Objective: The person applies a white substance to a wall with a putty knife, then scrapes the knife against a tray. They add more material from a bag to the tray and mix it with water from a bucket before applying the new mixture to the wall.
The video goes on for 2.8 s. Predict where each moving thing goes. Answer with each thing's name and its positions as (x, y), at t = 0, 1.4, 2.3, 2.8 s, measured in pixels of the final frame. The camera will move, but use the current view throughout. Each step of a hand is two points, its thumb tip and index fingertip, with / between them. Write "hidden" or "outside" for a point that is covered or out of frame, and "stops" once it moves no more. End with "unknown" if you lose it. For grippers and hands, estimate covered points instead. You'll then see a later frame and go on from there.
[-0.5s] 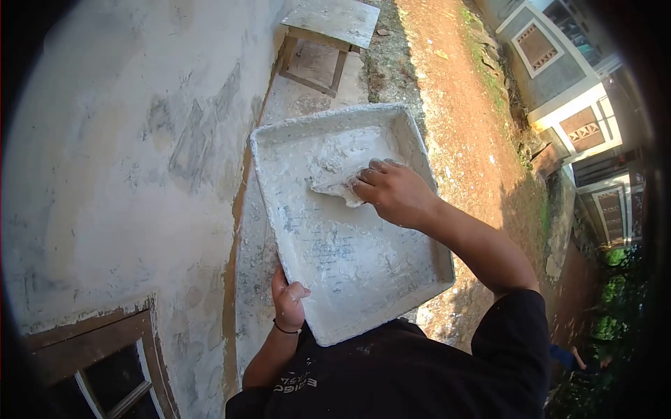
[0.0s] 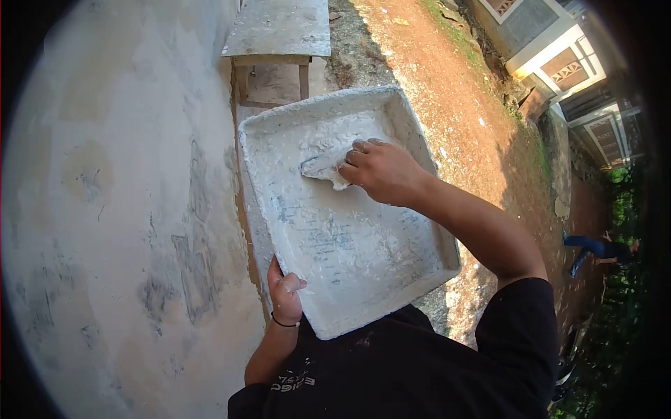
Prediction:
plaster-coated rectangular tray: (346, 213) (278, 54) (277, 64) (277, 64)
plaster-covered putty knife: (327, 169) (279, 35) (278, 47) (276, 47)
left hand: (296, 281)/(295, 235) (255, 64)/(259, 63) (254, 74)/(258, 74) (255, 74)/(257, 74)
right hand: (361, 167)/(346, 160) (286, 34)/(284, 33) (286, 45)/(283, 46) (282, 48)/(280, 47)

